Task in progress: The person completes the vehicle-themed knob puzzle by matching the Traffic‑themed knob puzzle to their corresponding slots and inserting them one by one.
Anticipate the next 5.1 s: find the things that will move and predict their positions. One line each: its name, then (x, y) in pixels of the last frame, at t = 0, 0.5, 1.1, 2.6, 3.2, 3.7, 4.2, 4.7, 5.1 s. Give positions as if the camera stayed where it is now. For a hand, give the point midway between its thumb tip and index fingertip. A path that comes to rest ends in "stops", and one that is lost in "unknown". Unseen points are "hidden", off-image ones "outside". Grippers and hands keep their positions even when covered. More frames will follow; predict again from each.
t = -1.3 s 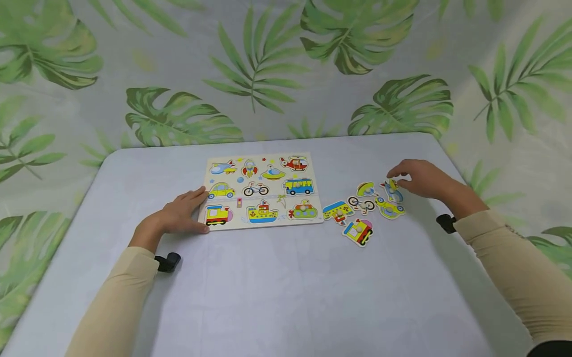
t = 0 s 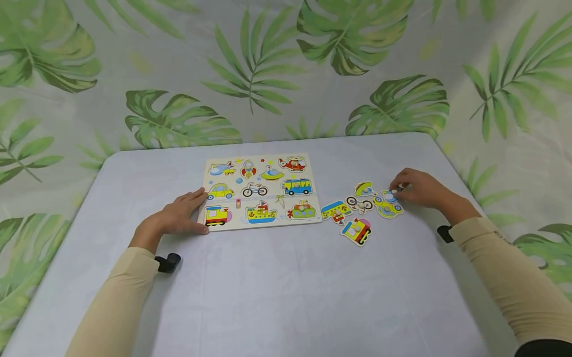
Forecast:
light blue airplane puzzle piece: (391, 197) (392, 198) (373, 176) (228, 171) (220, 170) (216, 171) (216, 170) (216, 171) (221, 170)
right hand: (395, 194) (396, 192) (377, 174) (241, 163) (228, 164) (223, 167) (223, 166) (222, 166) (230, 156)

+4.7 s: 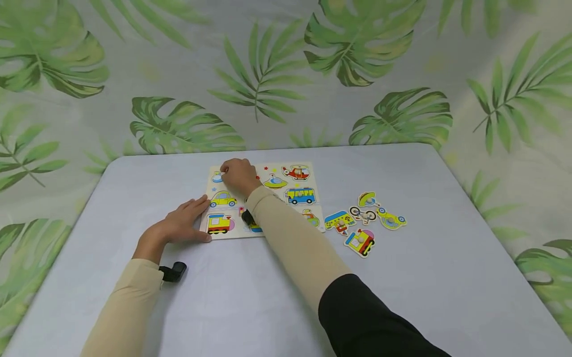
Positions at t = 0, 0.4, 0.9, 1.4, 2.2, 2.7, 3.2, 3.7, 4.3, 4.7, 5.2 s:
yellow flying saucer puzzle piece: (367, 199) (367, 199) (367, 199) (367, 199) (365, 199) (357, 200) (357, 200) (354, 196) (325, 187) (297, 181) (277, 180)
right hand: (226, 173) (234, 162) (324, 176) (374, 194) (369, 199) (364, 199) (363, 199) (360, 194) (330, 184) (302, 178) (282, 176)

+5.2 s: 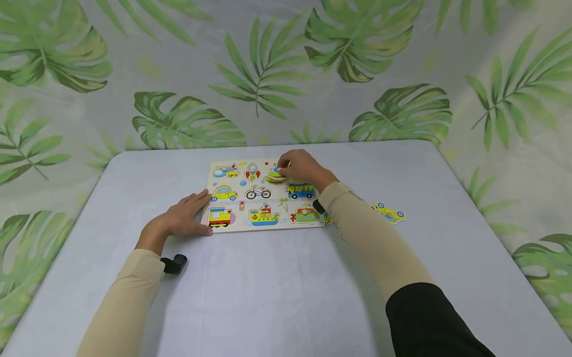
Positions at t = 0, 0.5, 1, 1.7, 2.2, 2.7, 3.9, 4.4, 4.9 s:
bicycle puzzle piece: (363, 209) (363, 209) (363, 209) (363, 209) (363, 209) (363, 209) (363, 200) (354, 197) (355, 197)
right hand: (283, 171) (279, 172) (279, 176) (279, 176) (293, 169) (364, 184) (363, 201) (356, 196) (355, 196)

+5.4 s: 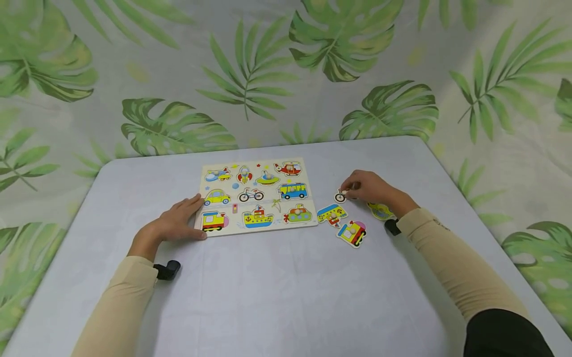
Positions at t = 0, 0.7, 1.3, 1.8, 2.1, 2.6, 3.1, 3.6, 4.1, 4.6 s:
bicycle puzzle piece: (346, 193) (332, 179) (292, 180) (265, 186) (256, 188) (252, 193) stops
right hand: (347, 193) (333, 178) (293, 179) (267, 185) (259, 187) (254, 191) (252, 193) (253, 194) (254, 194) (292, 181)

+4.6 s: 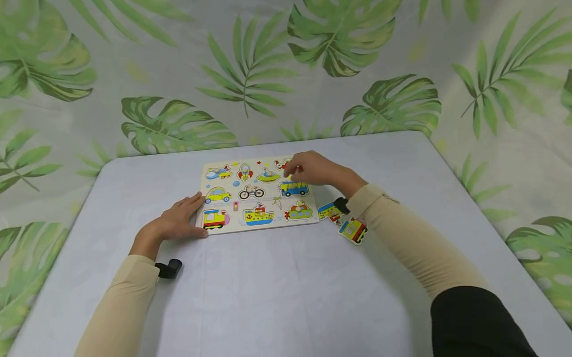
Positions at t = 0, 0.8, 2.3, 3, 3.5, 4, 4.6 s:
yellow car puzzle piece: (382, 207) (382, 206) (379, 207) (375, 210) (371, 205) (330, 194) (273, 188)
right hand: (292, 178) (381, 199) (381, 205) (377, 208) (374, 200) (334, 189) (276, 184)

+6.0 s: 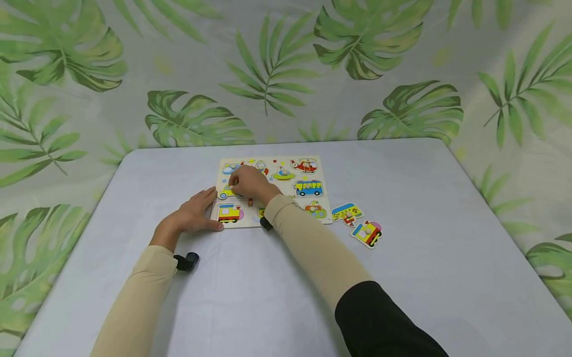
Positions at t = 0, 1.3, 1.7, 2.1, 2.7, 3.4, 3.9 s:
right hand: (236, 188) (239, 188) (242, 182) (287, 182) (371, 222) (371, 233) (371, 234)

